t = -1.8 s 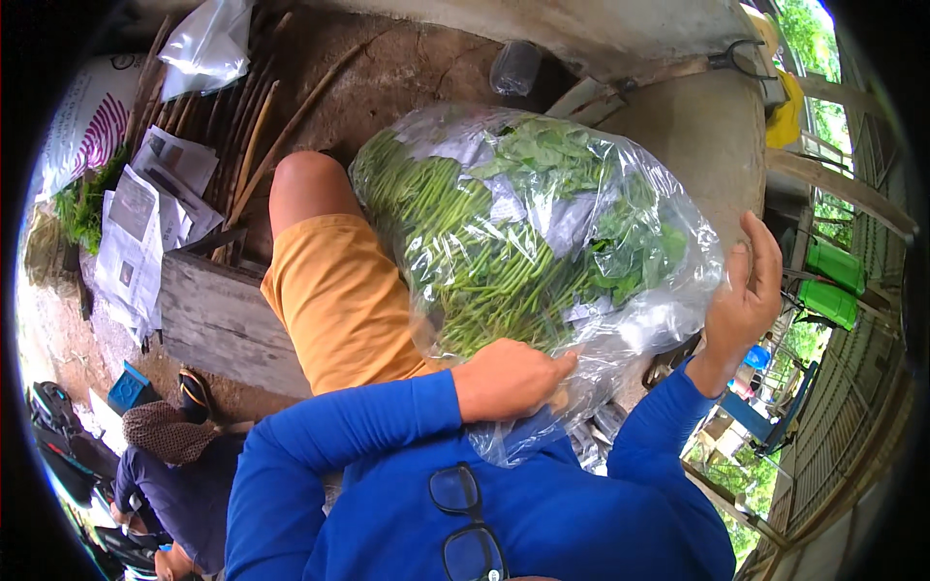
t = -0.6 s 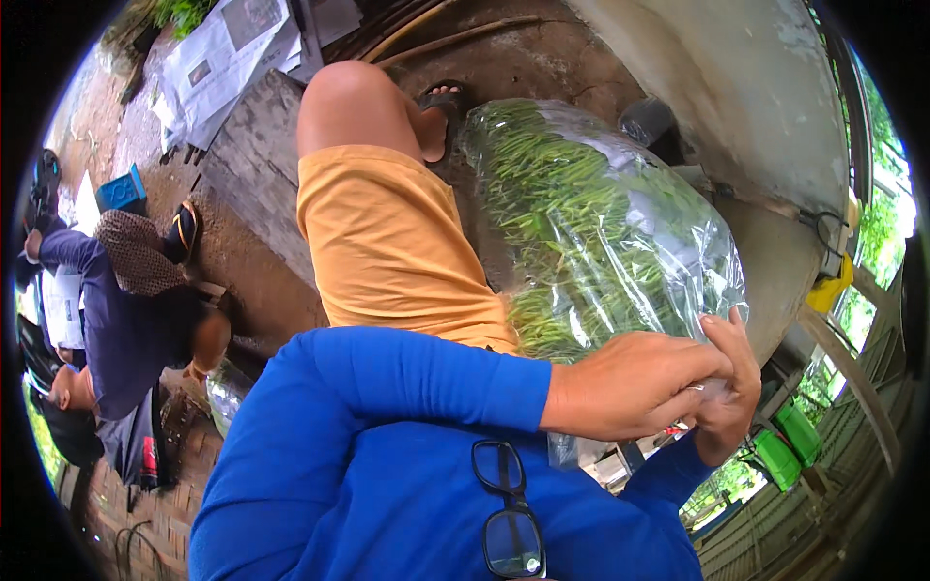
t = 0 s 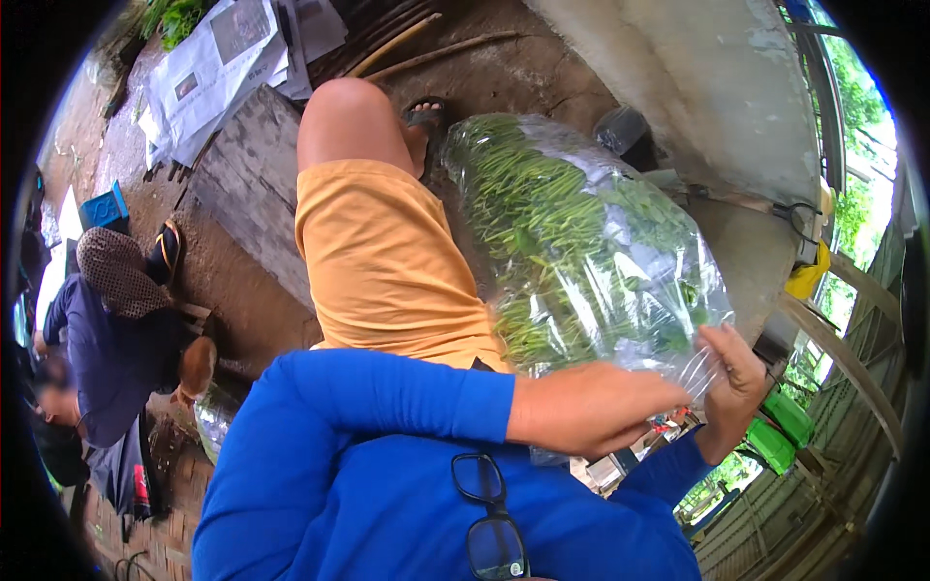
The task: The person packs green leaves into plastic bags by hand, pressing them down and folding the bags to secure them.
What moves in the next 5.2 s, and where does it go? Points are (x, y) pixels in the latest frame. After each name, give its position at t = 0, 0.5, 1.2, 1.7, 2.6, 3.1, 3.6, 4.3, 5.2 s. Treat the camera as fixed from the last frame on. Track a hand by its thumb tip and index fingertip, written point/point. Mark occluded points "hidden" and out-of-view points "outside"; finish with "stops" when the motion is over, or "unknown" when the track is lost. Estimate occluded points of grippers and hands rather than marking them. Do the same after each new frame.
clear plastic bag of newspaper-wrapped greens: (589, 254) (590, 254) (603, 281) (611, 284) (620, 287) (601, 274) (594, 274) (601, 277) (616, 281)
left hand: (640, 432)/(685, 395) (629, 425)/(663, 381) (448, 123)/(427, 97) (425, 89)/(409, 84) stops
right hand: (705, 348)/(705, 331) (681, 351)/(685, 337) (681, 280)/(688, 256) (670, 294)/(667, 273) (659, 283)/(653, 265) (657, 280)/(656, 258) (655, 279)/(656, 256) (656, 280)/(655, 261) (693, 303)/(711, 280)

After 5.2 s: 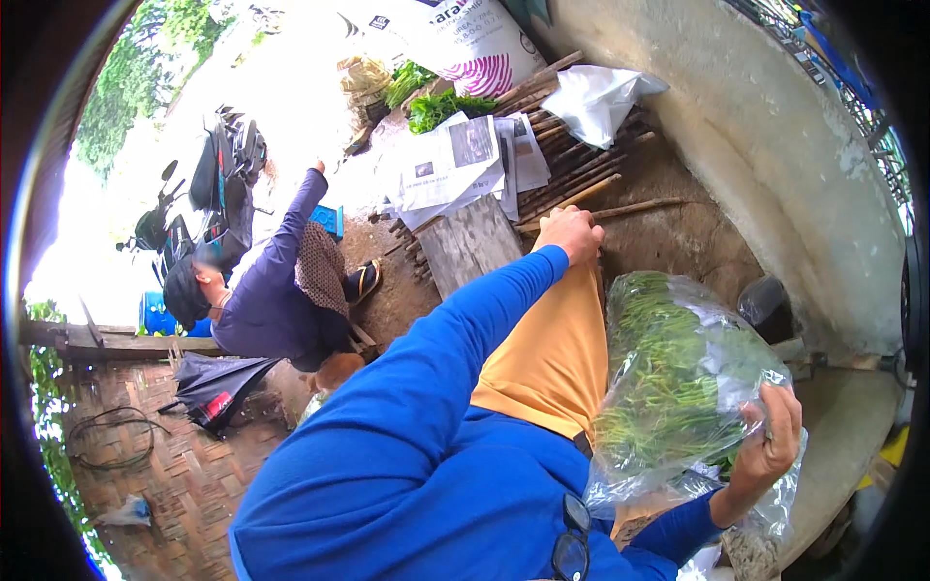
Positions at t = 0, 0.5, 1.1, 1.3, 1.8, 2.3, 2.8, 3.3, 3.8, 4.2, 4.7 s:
clear plastic bag of newspaper-wrapped greens: (686, 381) (712, 381) (722, 442) (715, 439) (743, 480) (729, 452) (747, 327) (736, 271) (733, 278) (714, 229) (730, 262)
left hand: (597, 232)/(587, 229) (599, 237)/(587, 225) (615, 253)/(617, 241) (719, 361)/(727, 308) (647, 505)/(731, 427) (562, 418)/(586, 394) (634, 147)/(632, 142) (685, 117)/(686, 107) (751, 169)/(736, 160) (708, 113)/(695, 119) (753, 180)/(729, 154)
right hand: (751, 411)/(766, 386) (747, 403)/(765, 383) (758, 517)/(790, 528) (752, 522)/(776, 521) (766, 511)/(777, 502) (820, 465)/(812, 464) (873, 311)/(862, 307) (852, 322)/(842, 321) (613, 367)/(613, 364) (628, 372)/(630, 365) (634, 357)/(633, 351)

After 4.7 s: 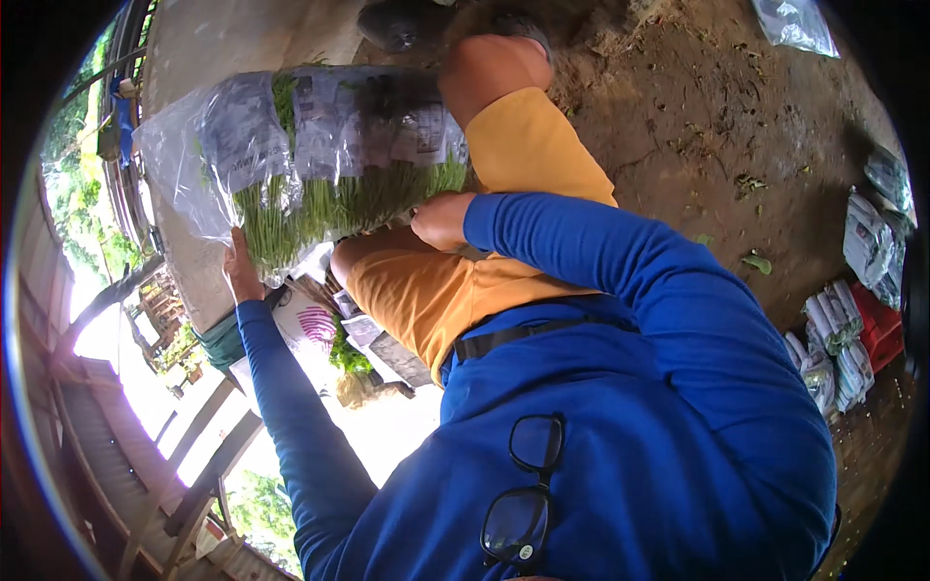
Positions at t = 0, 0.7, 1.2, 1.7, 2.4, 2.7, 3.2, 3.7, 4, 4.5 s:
left hand: (232, 234)/(240, 234) (233, 232)/(244, 228) (233, 224)/(248, 227) (235, 226)/(248, 232) (237, 231)/(248, 227) (247, 239)/(237, 230) (261, 245)/(242, 225) (265, 240)/(241, 217) (248, 233)/(240, 222) (228, 246)/(226, 225)
right hand: (428, 237)/(430, 232) (456, 260)/(457, 257) (459, 256)/(460, 248) (344, 260)/(327, 236) (411, 220)/(414, 218) (413, 219)/(415, 216) (398, 232)/(369, 211) (351, 242)/(333, 203) (367, 226)/(355, 187) (383, 232)/(373, 197)

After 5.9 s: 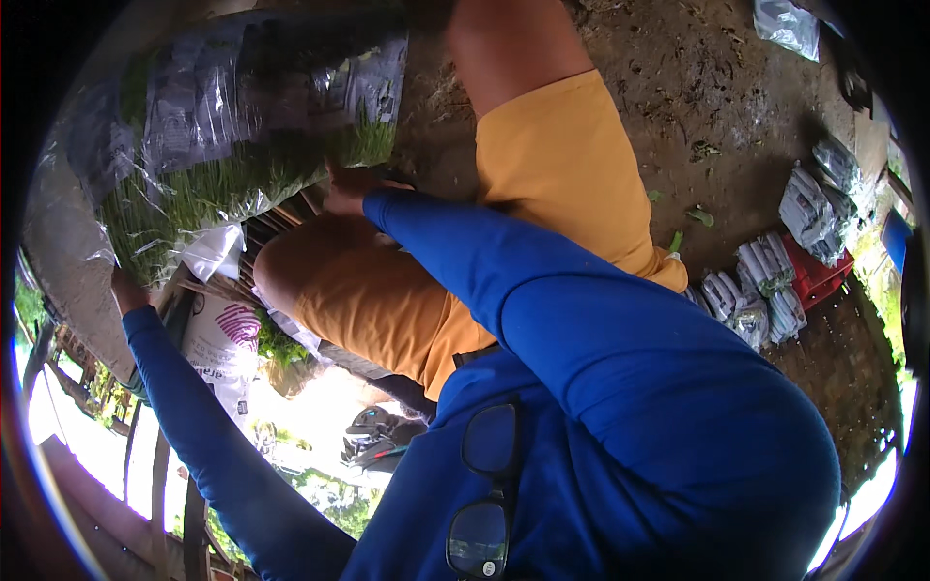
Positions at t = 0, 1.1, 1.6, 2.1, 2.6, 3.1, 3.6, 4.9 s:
clear plastic bag of newspaper-wrapped greens: (230, 134) (242, 127) (247, 139) (245, 143) (245, 152) (249, 136) (236, 126) (247, 149)
left hand: (131, 259)/(128, 247) (132, 256)/(135, 249) (128, 251)/(135, 245) (135, 254)/(132, 246) (147, 257)/(138, 246) (146, 242)/(137, 234) (134, 238)/(129, 235) (180, 287)/(180, 281)
right hand: (327, 202)/(336, 150) (325, 205)/(326, 177) (327, 183)/(343, 145) (353, 173)/(363, 147) (352, 174)/(366, 153) (363, 200)/(371, 196) (413, 286)/(426, 273) (549, 208)/(527, 205)

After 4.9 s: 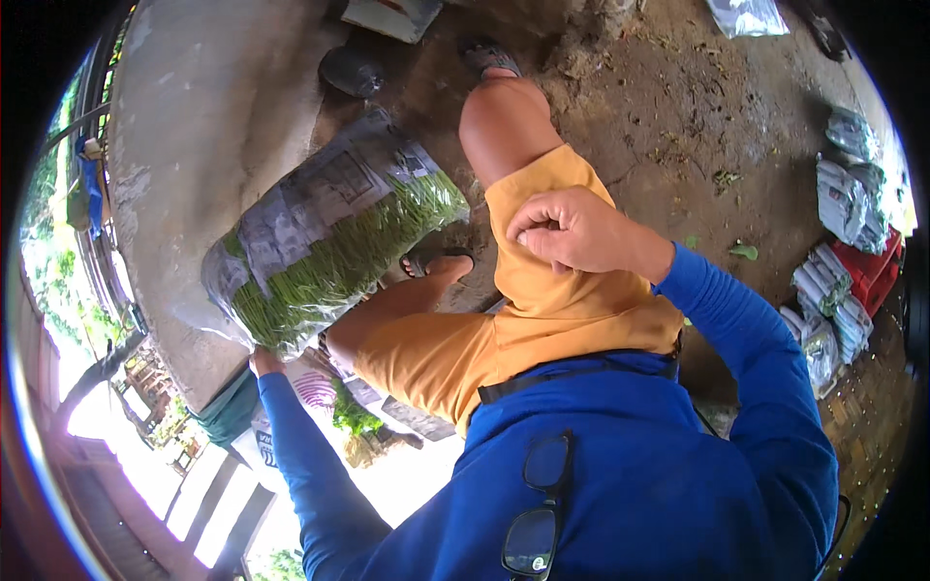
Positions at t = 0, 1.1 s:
clear plastic bag of newspaper-wrapped greens: (327, 232) (337, 258)
left hand: (264, 337)/(264, 333) (293, 387)/(287, 376)
right hand: (529, 238)/(515, 241) (589, 157)/(575, 156)

